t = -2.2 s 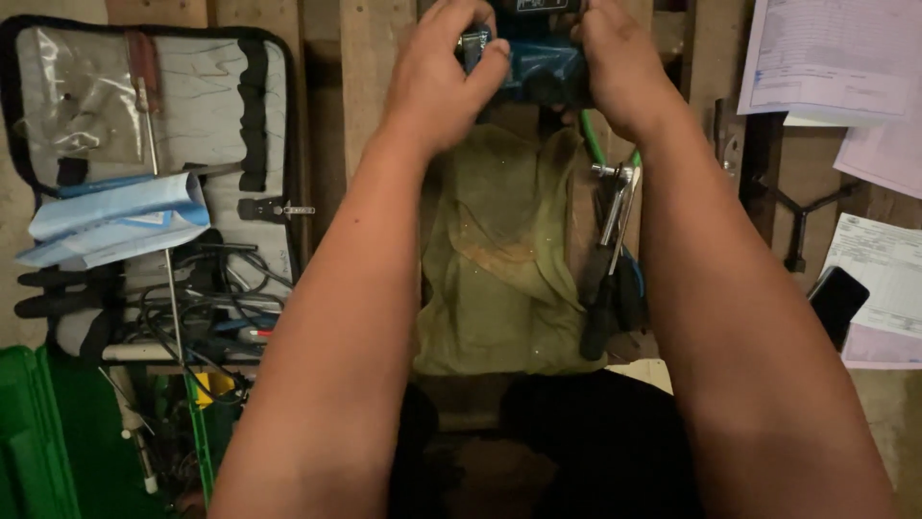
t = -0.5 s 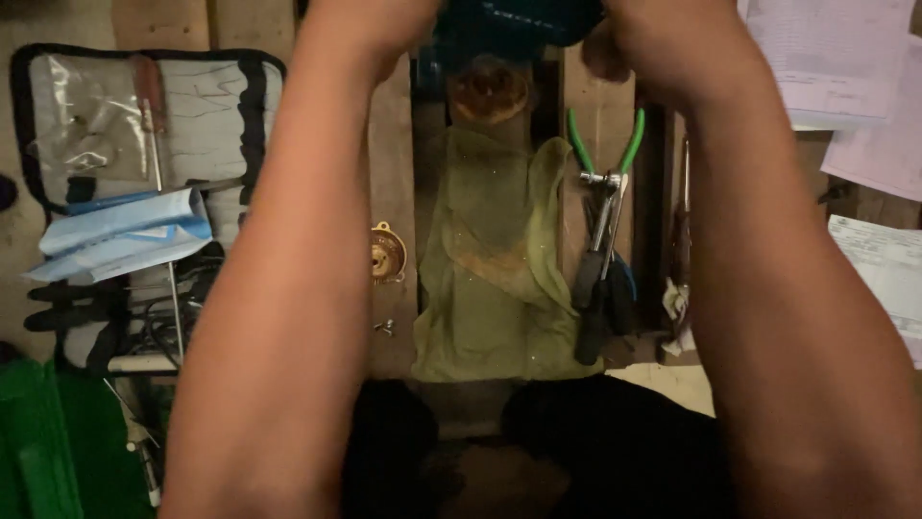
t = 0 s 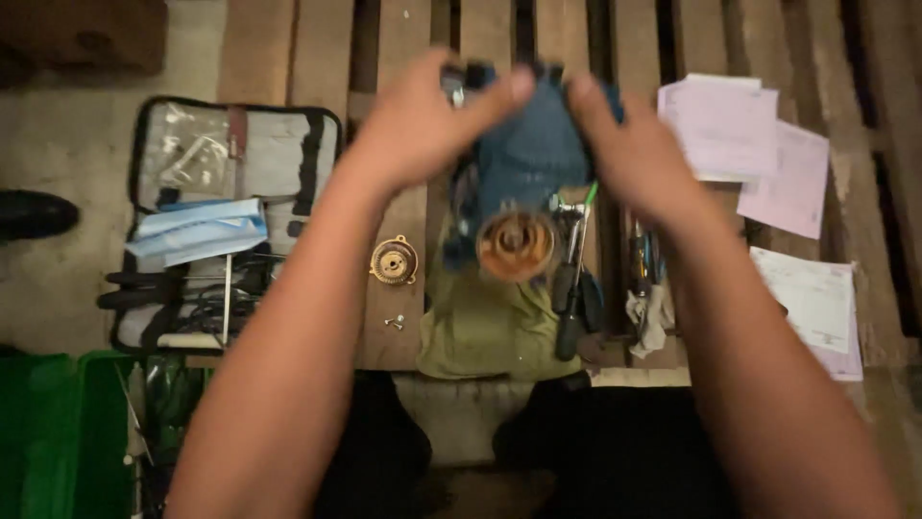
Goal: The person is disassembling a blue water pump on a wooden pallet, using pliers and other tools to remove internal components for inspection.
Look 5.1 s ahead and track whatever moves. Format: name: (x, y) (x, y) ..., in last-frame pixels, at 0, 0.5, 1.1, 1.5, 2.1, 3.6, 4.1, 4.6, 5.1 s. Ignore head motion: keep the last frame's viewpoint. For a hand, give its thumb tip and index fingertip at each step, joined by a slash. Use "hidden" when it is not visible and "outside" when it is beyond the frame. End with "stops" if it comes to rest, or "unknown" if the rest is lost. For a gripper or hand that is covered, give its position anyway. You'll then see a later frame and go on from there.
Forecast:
blue water pump: (519, 170) (508, 265) (504, 262) (511, 258) (505, 258) (512, 247) stops
blue-handled slip-joint pliers: (651, 259) (651, 259) (651, 259) (651, 259) (651, 259) (651, 259) (651, 259) (651, 259) (681, 210)
left hand: (521, 93)/(467, 103) (507, 201)/(458, 206) (505, 188)/(458, 199) (500, 193)/(447, 196) (481, 192)/(427, 181) (463, 189)/(431, 173) (414, 217)/(377, 203) (350, 355)/(310, 337) (339, 348)/(318, 320)
right hand: (584, 85)/(581, 131) (530, 187)/(545, 225) (509, 188)/(542, 229) (544, 198)/(572, 204) (522, 303)/(512, 294) (690, 265)/(694, 259) (693, 299)/(693, 291) (686, 241)/(687, 237) (666, 243)/(678, 243)

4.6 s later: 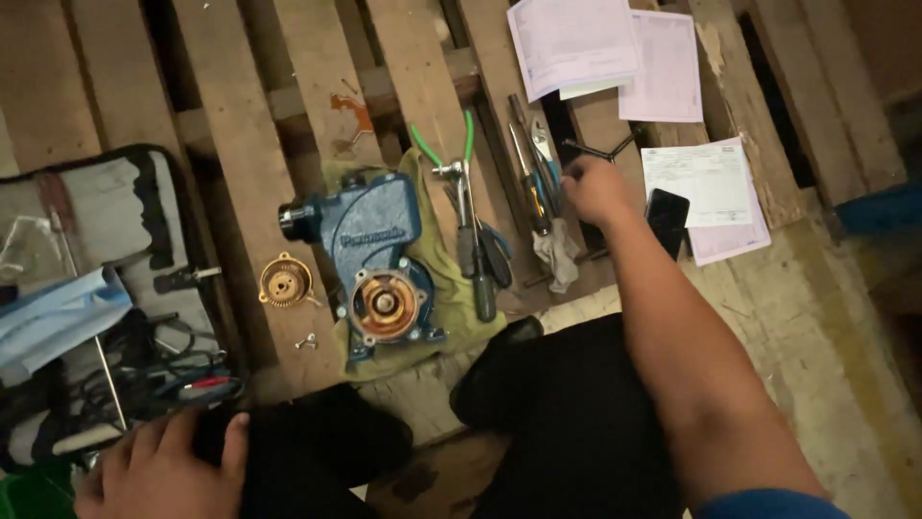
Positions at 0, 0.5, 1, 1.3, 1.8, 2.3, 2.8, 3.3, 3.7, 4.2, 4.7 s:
blue-handled slip-joint pliers: (546, 156) (548, 164) (562, 157) (565, 155) (567, 150) (573, 149) (638, 99) (473, 311) (234, 415) (379, 329) (381, 311)
left hand: (241, 423)/(191, 420) (235, 414)/(202, 394) (238, 407)/(194, 408) (239, 405)/(192, 404) (231, 407)/(194, 403) (590, 286)/(580, 244) (572, 288)/(568, 272) (452, 451)/(445, 438) (437, 416)/(439, 411) (441, 417)/(446, 412) (447, 419)/(452, 414)
right hand: (568, 183)/(570, 178) (554, 188)/(567, 184) (578, 175)/(587, 166) (578, 176)/(586, 173) (578, 171)/(580, 174) (554, 177)/(554, 185) (624, 143)/(625, 117) (550, 358)/(541, 354) (396, 461)/(346, 449) (441, 352)/(470, 366) (428, 300)/(436, 274)

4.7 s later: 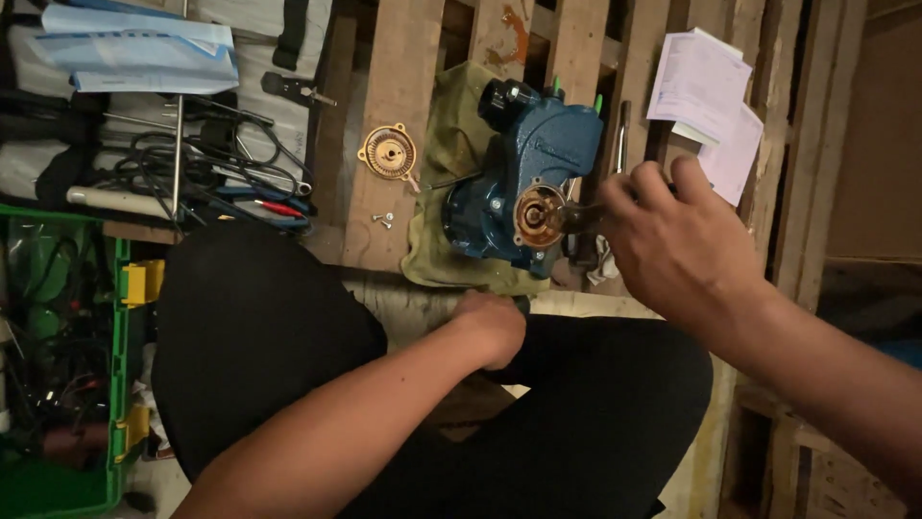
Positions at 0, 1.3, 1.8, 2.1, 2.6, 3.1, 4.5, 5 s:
blue-handled slip-joint pliers: (588, 216) (608, 217) (619, 238) (616, 222) (592, 224) (575, 220) (592, 215) (582, 221)
left hand: (491, 342)/(490, 340) (490, 348)/(495, 341) (493, 340)/(496, 335) (492, 342)/(494, 339) (502, 343)/(504, 336) (510, 344)/(510, 336) (504, 345)/(507, 334) (502, 349)/(507, 339)
right hand: (625, 229)/(636, 210) (652, 255)/(644, 244) (666, 243)/(666, 301) (635, 242)/(663, 270) (604, 240)/(634, 258) (581, 227)/(629, 259) (681, 248)/(648, 227) (664, 230)/(636, 215)

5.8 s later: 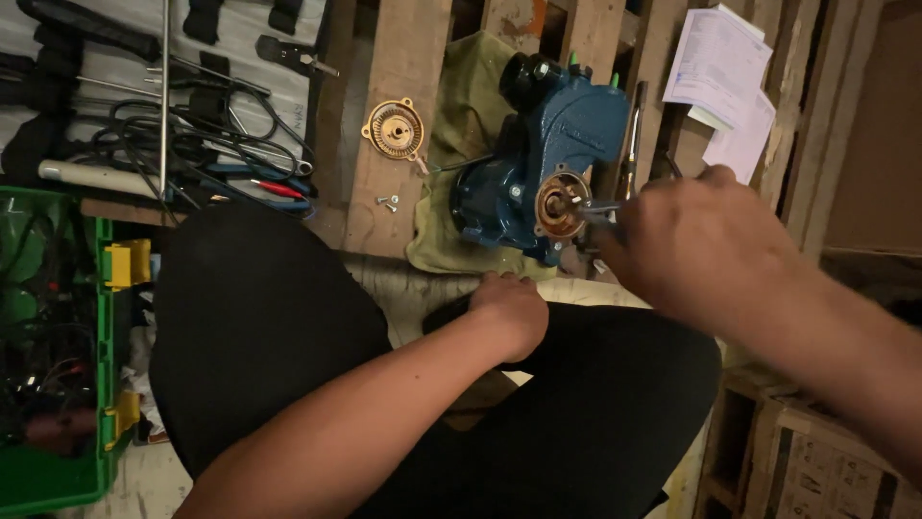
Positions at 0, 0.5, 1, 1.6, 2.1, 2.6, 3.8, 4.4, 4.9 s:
blue-handled slip-joint pliers: (598, 209) (585, 203) (606, 208) (629, 205) (762, 208) (712, 160) (709, 189) stops
left hand: (515, 329)/(514, 320) (520, 325)/(516, 320) (508, 330)/(509, 323) (511, 318)/(507, 313) (498, 319)/(499, 316) (490, 326)/(484, 305) (500, 343)/(494, 338) (494, 321)/(468, 313) (484, 351)/(460, 346)
right hand: (605, 227)/(662, 264) (606, 196)/(643, 234) (632, 258)/(649, 243) (617, 229)/(669, 270) (770, 244)/(758, 277) (679, 181)/(660, 192) (701, 182)/(703, 185) (778, 209)/(753, 219) (618, 117)/(624, 121)

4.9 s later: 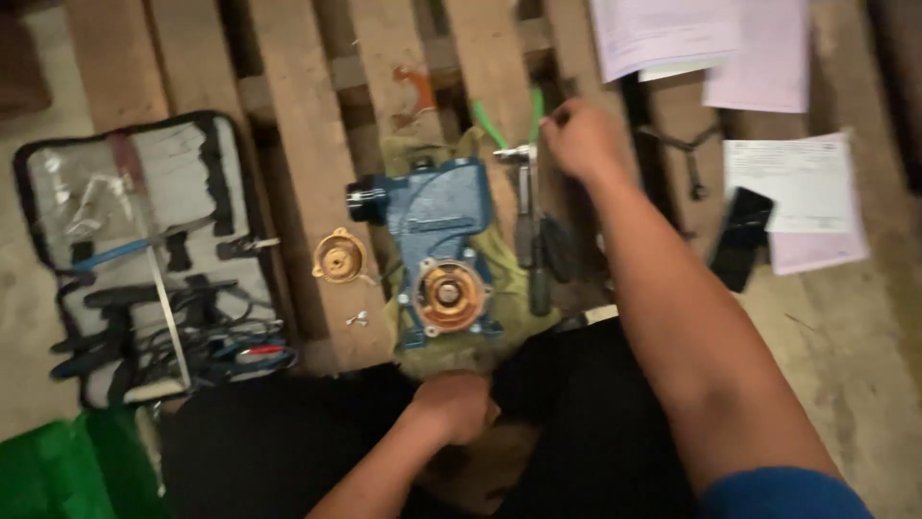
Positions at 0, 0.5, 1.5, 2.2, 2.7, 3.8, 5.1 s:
green-handled pliers: (513, 137) (516, 144) (509, 140) (553, 64) (460, 237) (387, 295) (400, 301)
left hand: (489, 413)/(471, 412) (505, 414)/(487, 413) (573, 257)/(548, 206) (580, 268)/(550, 213) (429, 246)/(425, 169) (399, 274)/(380, 254) (408, 305)/(383, 291)
right hand: (548, 127)/(562, 124) (544, 127)/(548, 123) (522, 124)/(533, 110) (587, 29)/(606, 10) (573, 169)/(584, 123) (486, 241)/(492, 207) (507, 278)/(526, 282)

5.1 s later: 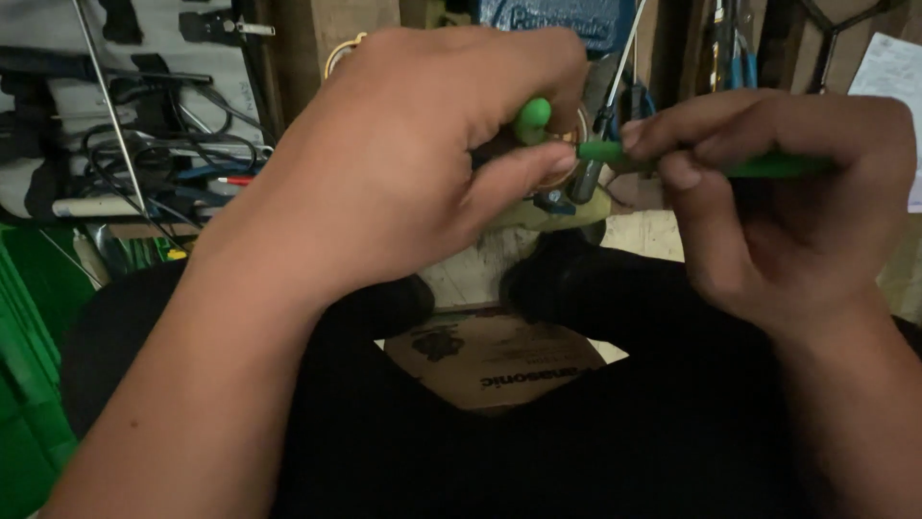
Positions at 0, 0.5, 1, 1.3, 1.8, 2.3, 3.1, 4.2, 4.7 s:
green-handled pliers: (569, 144) (568, 148) (567, 148) (564, 146) (563, 146) (561, 142) (548, 138) (562, 137) (588, 138)
left hand: (552, 164)/(543, 122) (547, 164)/(544, 127) (551, 161)/(537, 125) (551, 147)/(547, 99) (551, 150)/(544, 101) (551, 143)/(539, 111) (532, 133)/(541, 88) (540, 130)/(541, 86) (565, 146)/(585, 80)
right hand: (674, 166)/(719, 174) (650, 175)/(699, 191) (645, 185)/(698, 190) (626, 184)/(672, 193) (650, 170)/(713, 156) (653, 164)/(721, 144) (646, 145)/(717, 133) (646, 134)/(709, 137) (622, 156)/(667, 192)

